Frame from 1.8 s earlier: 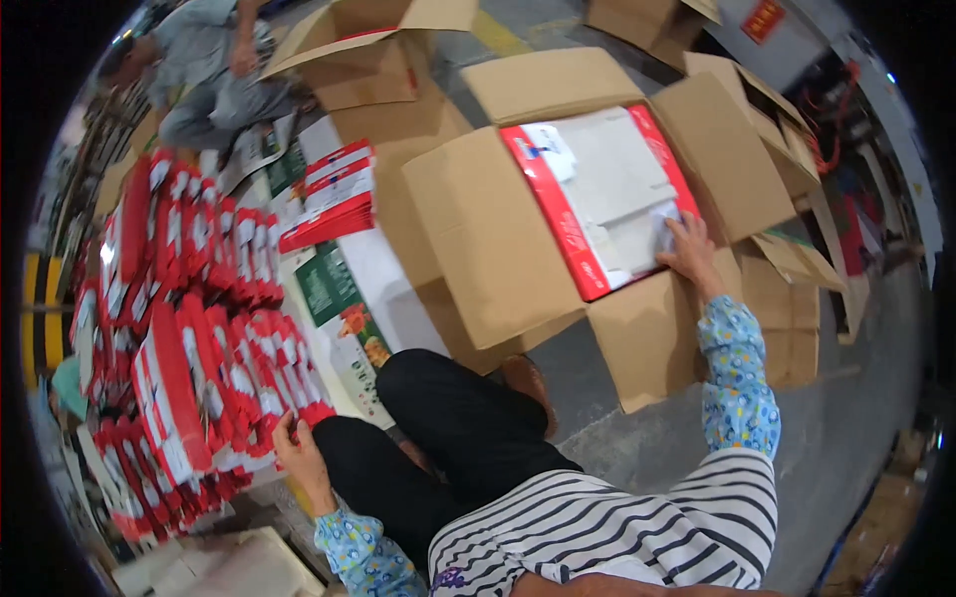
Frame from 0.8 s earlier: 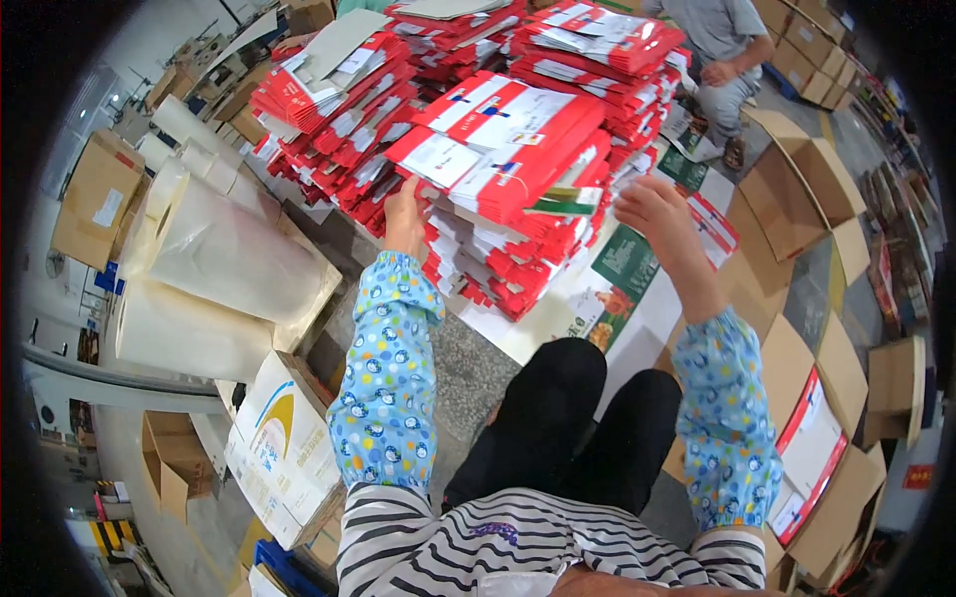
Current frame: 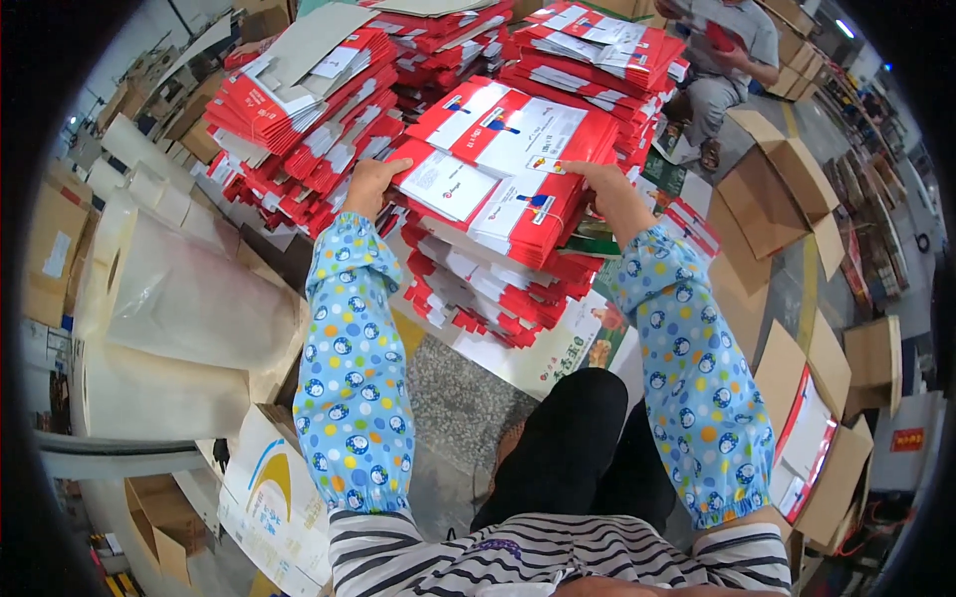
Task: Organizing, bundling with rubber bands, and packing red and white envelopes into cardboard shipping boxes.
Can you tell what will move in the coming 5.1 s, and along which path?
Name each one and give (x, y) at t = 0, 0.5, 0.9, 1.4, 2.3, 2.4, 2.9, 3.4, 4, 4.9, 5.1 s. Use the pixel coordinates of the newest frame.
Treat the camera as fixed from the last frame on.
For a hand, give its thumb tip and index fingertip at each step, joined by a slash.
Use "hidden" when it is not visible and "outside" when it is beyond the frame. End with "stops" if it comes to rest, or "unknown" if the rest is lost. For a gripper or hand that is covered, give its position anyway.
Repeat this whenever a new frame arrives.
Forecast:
banded bundle of red and white flat cartons: (526, 152) (528, 152) (560, 155) (625, 125) (705, 247) (698, 246) (698, 254) (682, 245) (758, 265) (652, 470) (614, 457)
banded bundle of red and white flat cartons: (453, 179) (455, 179) (465, 153) (462, 141) (481, 212) (479, 212) (440, 215) (338, 224) (497, 342) (558, 418) (529, 419)
left hand: (412, 157)/(399, 166) (428, 145)/(408, 151) (424, 116)/(416, 121) (398, 116)/(394, 118) (419, 216)/(415, 230) (420, 222)/(416, 230) (382, 255)/(376, 253) (309, 298)/(288, 291) (417, 407)/(412, 372) (547, 375)/(557, 374) (551, 366)/(567, 371)
right hand: (559, 159)/(573, 171) (595, 198)/(577, 168) (596, 154)/(598, 160) (662, 135)/(649, 133) (741, 291)/(729, 289) (735, 294)/(723, 290) (733, 303)/(721, 299) (721, 288)/(722, 271) (807, 306)/(811, 287) (675, 428)/(615, 423) (599, 426)/(557, 407)

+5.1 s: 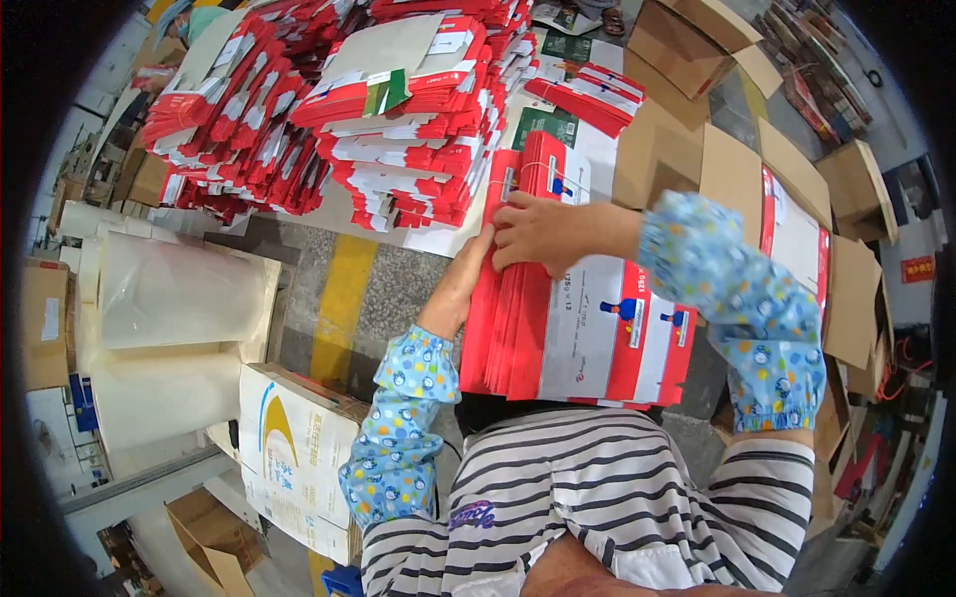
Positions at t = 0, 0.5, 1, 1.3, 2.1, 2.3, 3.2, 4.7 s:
banded bundle of red and white flat cartons: (586, 298) (581, 302) (575, 216) (596, 230) (637, 203) (627, 233) (464, 220) (591, 243)
banded bundle of red and white flat cartons: (484, 284) (480, 283) (545, 95) (577, 145) (616, 126) (605, 156) (399, 236) (556, 236)
left hand: (488, 222)/(510, 226) (512, 211)/(491, 203) (537, 284)/(527, 200) (554, 297)/(556, 241) (624, 319)/(503, 86) (602, 330)/(503, 145) (432, 214)/(402, 209) (590, 243)/(549, 204)
right hand: (558, 269)/(507, 261) (676, 277)/(674, 270) (754, 259)/(764, 230) (730, 260)/(749, 231) (605, 292)/(643, 189) (603, 294)/(630, 203) (439, 286)/(452, 230) (609, 301)/(617, 249)

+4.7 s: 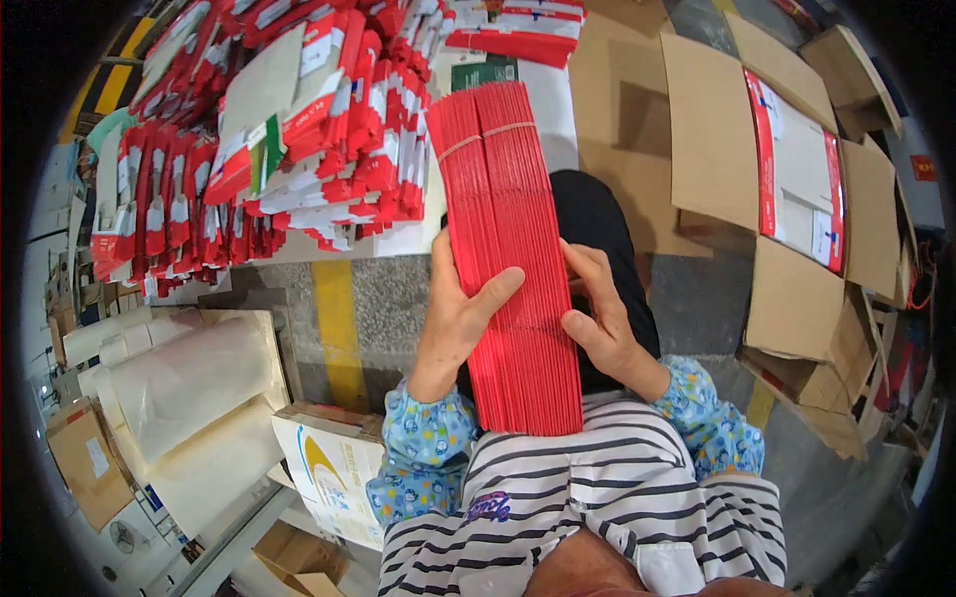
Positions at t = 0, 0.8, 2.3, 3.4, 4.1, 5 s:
banded bundle of red and white flat cartons: (529, 254) (521, 252) (526, 253) (539, 248) (542, 241) (546, 242)
left hand: (520, 264)/(473, 213) (545, 264)/(442, 191) (548, 264)/(443, 187) (554, 264)/(447, 184) stops
right hand: (562, 321)/(566, 246) (553, 318)/(561, 240) (569, 317)/(573, 277) (564, 316)/(571, 289) stops

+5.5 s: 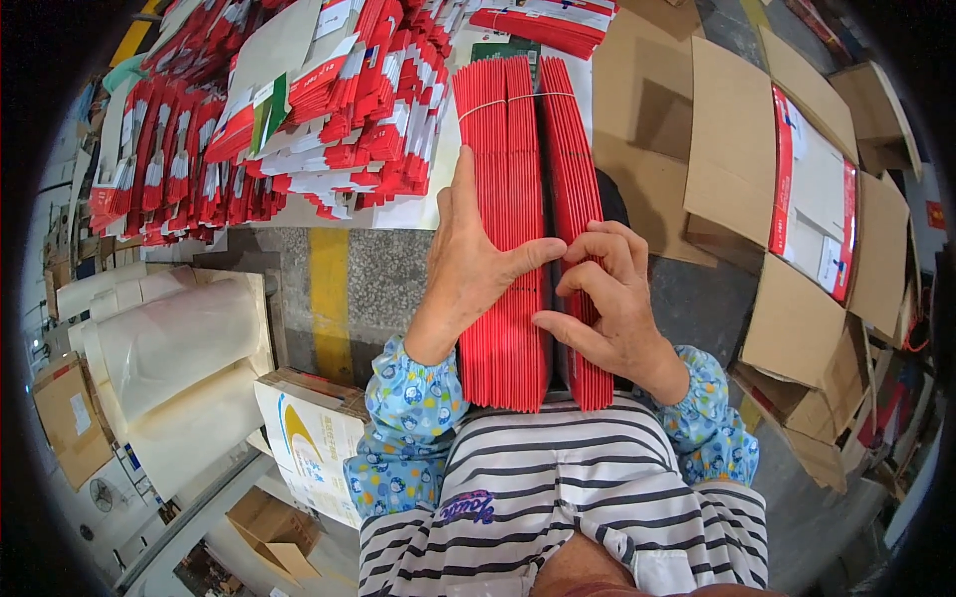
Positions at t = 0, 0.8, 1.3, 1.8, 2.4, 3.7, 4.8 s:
banded bundle of red and white flat cartons: (559, 227) (564, 226) (573, 225) (571, 226) (578, 225) stops
left hand: (562, 250)/(458, 150) (550, 241)/(471, 148) (541, 239)/(465, 149) (545, 241)/(462, 151) (546, 242)/(467, 149) (542, 241)/(467, 151) (540, 235)/(469, 154)
right hand: (551, 315)/(573, 296) (551, 311)/(572, 278) (583, 299)/(582, 276) (554, 304)/(560, 275) (570, 297)/(574, 279) (567, 299)/(574, 273) (552, 305)/(565, 279)

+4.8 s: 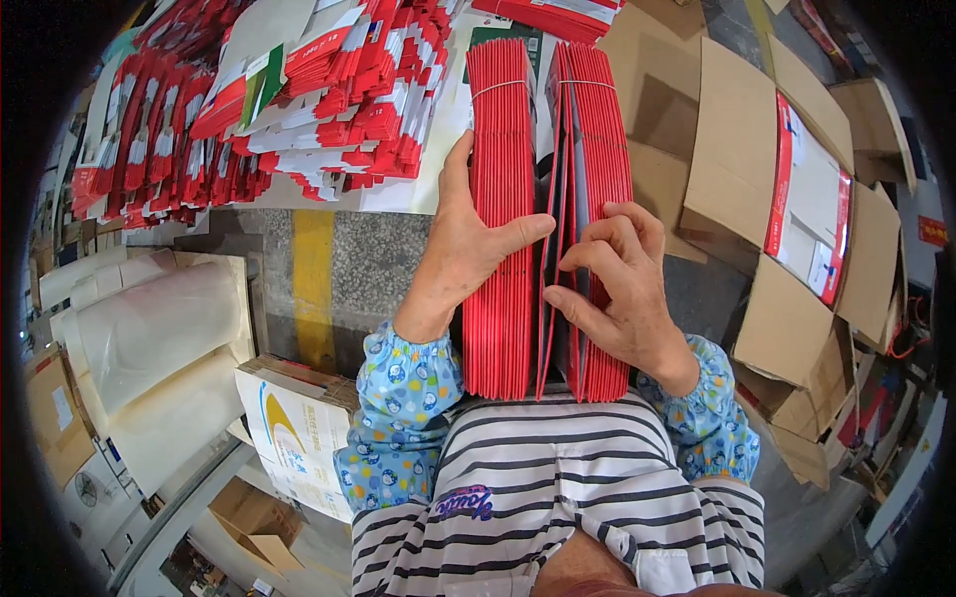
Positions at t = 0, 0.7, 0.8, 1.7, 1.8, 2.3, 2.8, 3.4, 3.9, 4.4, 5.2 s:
left hand: (546, 224)/(475, 136) (540, 212)/(495, 150) (540, 212)/(496, 151) (531, 209)/(499, 151) (530, 210)/(501, 149) (522, 207)/(492, 154) (532, 209)/(503, 155) (528, 208)/(498, 155) stops
right hand: (557, 296)/(573, 271) (546, 301)/(537, 269) (545, 300)/(535, 269) (536, 310)/(523, 258) (538, 308)/(525, 257) (545, 294)/(551, 256) (534, 296)/(528, 251) stops

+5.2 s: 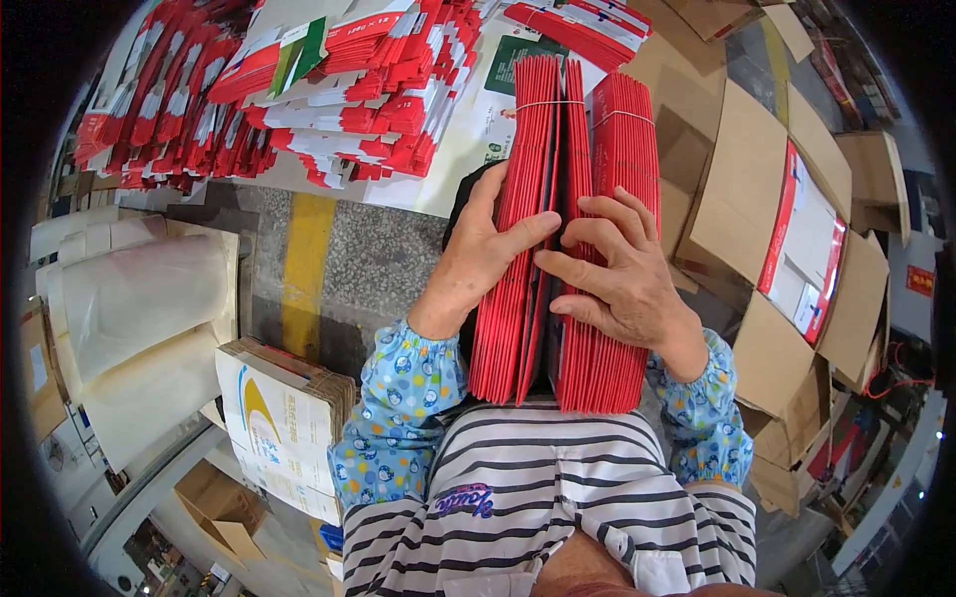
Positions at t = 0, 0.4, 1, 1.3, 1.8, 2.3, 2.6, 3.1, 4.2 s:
banded bundle of red and white flat cartons: (532, 230) (537, 228) (541, 229) (544, 231) (547, 229) (552, 229) (548, 227) (553, 228) (564, 230)
left hand: (552, 217)/(529, 169) (552, 212)/(531, 166) (549, 206)/(534, 163) (551, 208)/(532, 165) (552, 211)/(539, 168) (553, 205)/(541, 165) (542, 207)/(533, 168) (543, 198)/(538, 167) (544, 192)/(549, 170)
right hand: (551, 307)/(555, 266) (548, 306)/(557, 265) (554, 299)/(557, 262) (554, 299)/(557, 261) (548, 297)/(552, 257) (550, 298)/(549, 259) (552, 296)/(575, 264) (546, 300)/(548, 257) (546, 305)/(535, 247)

